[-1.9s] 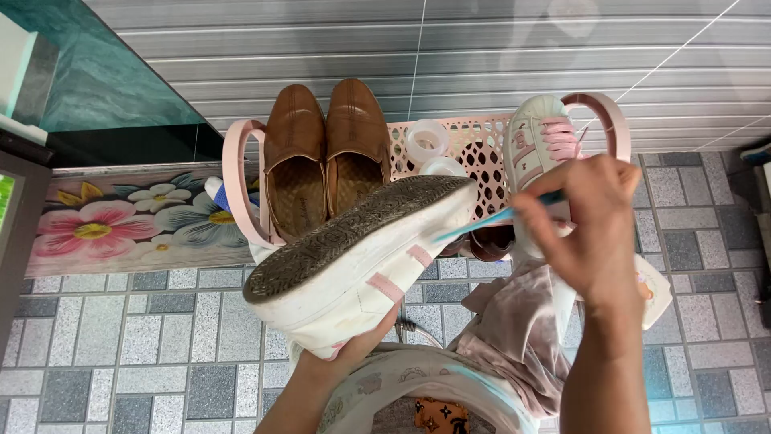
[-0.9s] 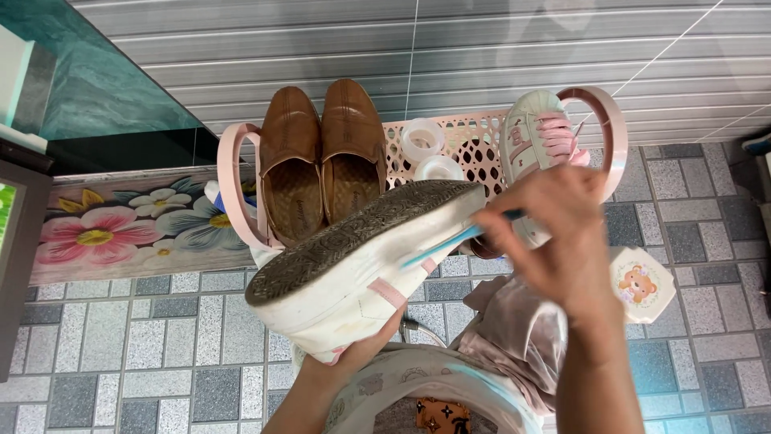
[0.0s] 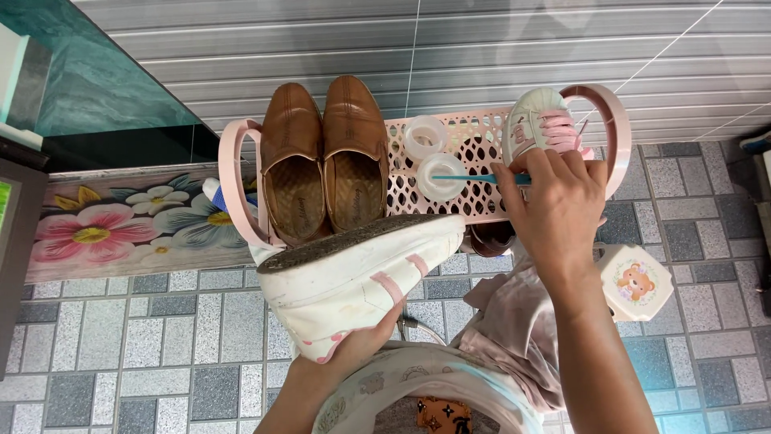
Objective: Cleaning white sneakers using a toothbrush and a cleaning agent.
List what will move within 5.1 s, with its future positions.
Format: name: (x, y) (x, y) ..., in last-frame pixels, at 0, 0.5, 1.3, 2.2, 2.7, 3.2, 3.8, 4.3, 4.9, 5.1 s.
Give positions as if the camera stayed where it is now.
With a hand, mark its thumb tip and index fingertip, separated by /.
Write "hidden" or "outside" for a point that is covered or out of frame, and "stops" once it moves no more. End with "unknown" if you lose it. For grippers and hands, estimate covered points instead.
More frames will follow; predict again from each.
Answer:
white and pink sneaker: (355, 280) (354, 278) (352, 270) (360, 261) (414, 252) (422, 256) (417, 291) (460, 301) (450, 304) (428, 317)
blue toothbrush: (482, 178) (506, 164) (475, 221) (547, 134) (465, 156) (457, 180) stops
dusty pink cloth: (512, 332) (512, 332) (512, 332) (512, 332) (512, 332) (512, 332) (578, 325) (667, 285) (639, 303) (639, 318)
left hand: (402, 299)/(401, 270) (404, 292)/(405, 265) (408, 290)/(408, 256) (402, 283)/(397, 251) (351, 271)/(375, 248) (361, 270)/(395, 241) (466, 328)/(465, 304) (479, 327)/(498, 305) (483, 338)/(505, 321) (458, 359)/(471, 339)
right hand: (497, 165)/(521, 178) (529, 155)/(548, 172) (513, 208)/(516, 217) (572, 177)/(563, 171) (476, 222)/(486, 166) (593, 256)/(585, 236) (564, 350)/(571, 313) (567, 292)/(609, 261) (541, 292)/(589, 277) (591, 281)/(620, 275)

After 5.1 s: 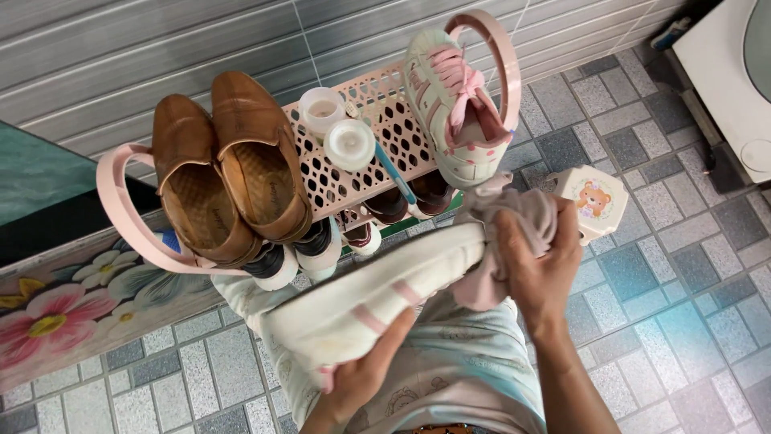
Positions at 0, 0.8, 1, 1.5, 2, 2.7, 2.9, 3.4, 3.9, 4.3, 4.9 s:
white and pink sneaker: (367, 301) (305, 375) (297, 361) (275, 385) (270, 380) (275, 364) (267, 367) (245, 354) (246, 357) (248, 337) (209, 318)
dusty pink cloth: (506, 239) (332, 313) (316, 318) (247, 360) (230, 365) (164, 418) (186, 360) (232, 410) (299, 392) (438, 314) (440, 319)
left hand: (406, 333)/(412, 310) (310, 390)/(316, 365) (241, 402)/(267, 359) (277, 404)/(287, 369) (257, 398)/(279, 371) (288, 392)/(298, 360) (265, 403)/(277, 362) (216, 384)/(233, 339) (219, 382)/(204, 341) (240, 382)/(208, 330) (204, 355)/(180, 319)
right hand: (504, 220)/(530, 206) (348, 269)/(388, 229) (364, 279)/(357, 251) (283, 323)/(309, 272) (268, 341)/(289, 281) (249, 344)/(272, 281) (252, 278)/(255, 266) (277, 343)/(291, 285) (350, 369)/(341, 314) (446, 318)/(453, 279) (446, 317)/(454, 258)

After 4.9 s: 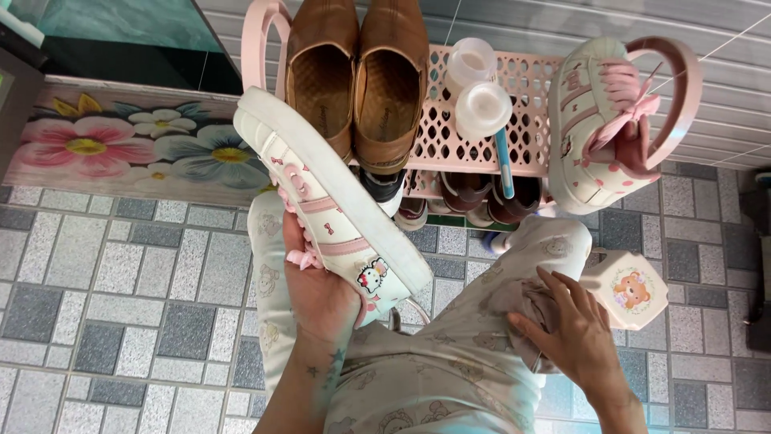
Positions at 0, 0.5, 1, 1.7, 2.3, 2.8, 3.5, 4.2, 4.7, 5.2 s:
white and pink sneaker: (335, 205) (355, 116) (378, 116) (384, 100) (372, 87) (375, 91) (404, 108) (363, 105) (351, 147) (405, 210)
blue toothbrush: (502, 148) (502, 148) (543, 110) (522, 63) (555, 43) (525, 69) (520, 160) (471, 212) (546, 160) (567, 137)
dusty pink cloth: (538, 316) (588, 268) stops
left hand: (316, 236)/(310, 192) (298, 115)/(318, 75) (324, 114)/(333, 94) (340, 116)/(342, 82) (317, 89)/(336, 63) (330, 97)/(336, 69) (363, 99)/(372, 82) (327, 102)/(358, 86) (354, 224)/(368, 193) (308, 240)/(339, 172)
right hand: (511, 320)/(544, 270) (507, 166)/(537, 150) (552, 144)/(561, 129) (563, 33)/(562, 28) (618, 11)/(614, 5) (583, 46)/(586, 44) (587, 107)/(571, 110) (523, 170)/(518, 163) (470, 212)/(488, 195) (527, 187)/(524, 175)

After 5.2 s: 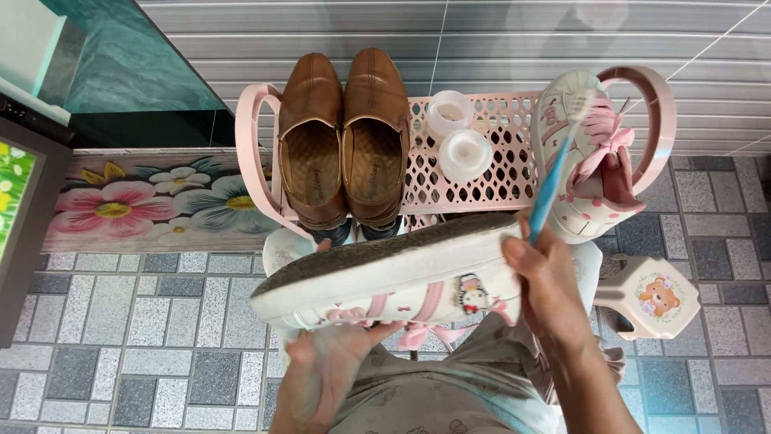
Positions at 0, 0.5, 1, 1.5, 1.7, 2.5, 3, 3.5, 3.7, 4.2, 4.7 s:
white and pink sneaker: (395, 280) (354, 266) (373, 258) (377, 254) stops
blue toothbrush: (554, 175) (517, 175) (516, 165) (442, 265) (490, 234) (479, 253) (464, 259) (473, 263) (487, 247) (467, 266) (490, 244)
left hand: (300, 337)/(330, 250) (282, 309)/(305, 268) (310, 301)/(323, 264) (316, 292)/(333, 256) (321, 293)/(338, 259) (323, 295)/(335, 262) stops
right hand: (512, 243)/(512, 223) (547, 221)/(550, 199) (544, 213)/(543, 192) (495, 299)/(487, 264) (514, 284)/(508, 254) (506, 289)/(503, 259) (491, 303)/(489, 269) (501, 301)/(500, 269) (501, 292)/(500, 264) (495, 306)/(493, 274) (509, 286)/(506, 261)

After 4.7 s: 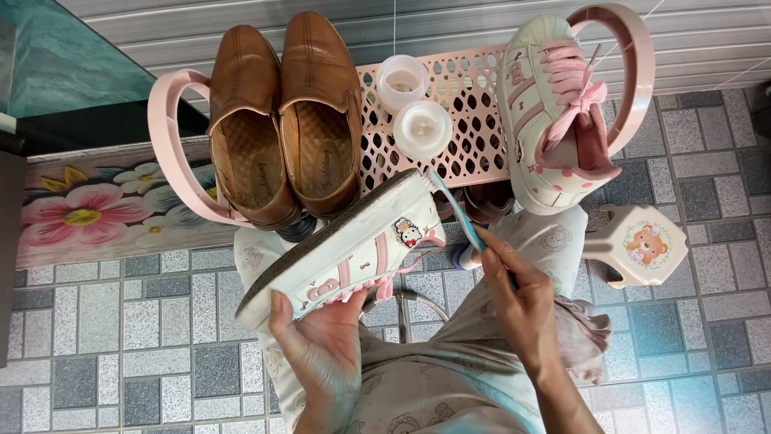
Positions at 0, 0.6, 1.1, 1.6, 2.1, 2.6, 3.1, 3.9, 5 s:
blue toothbrush: (463, 218) (395, 269) (390, 276) (432, 248) (379, 283) (385, 279) (402, 265) (434, 246) hidden
right hand: (486, 260)/(481, 233) (451, 301)/(439, 265) (432, 318)/(415, 286) (469, 294)/(464, 258) (440, 311)/(422, 276) (433, 316)/(416, 280) (439, 314)/(422, 275) (458, 295)/(450, 261) unknown

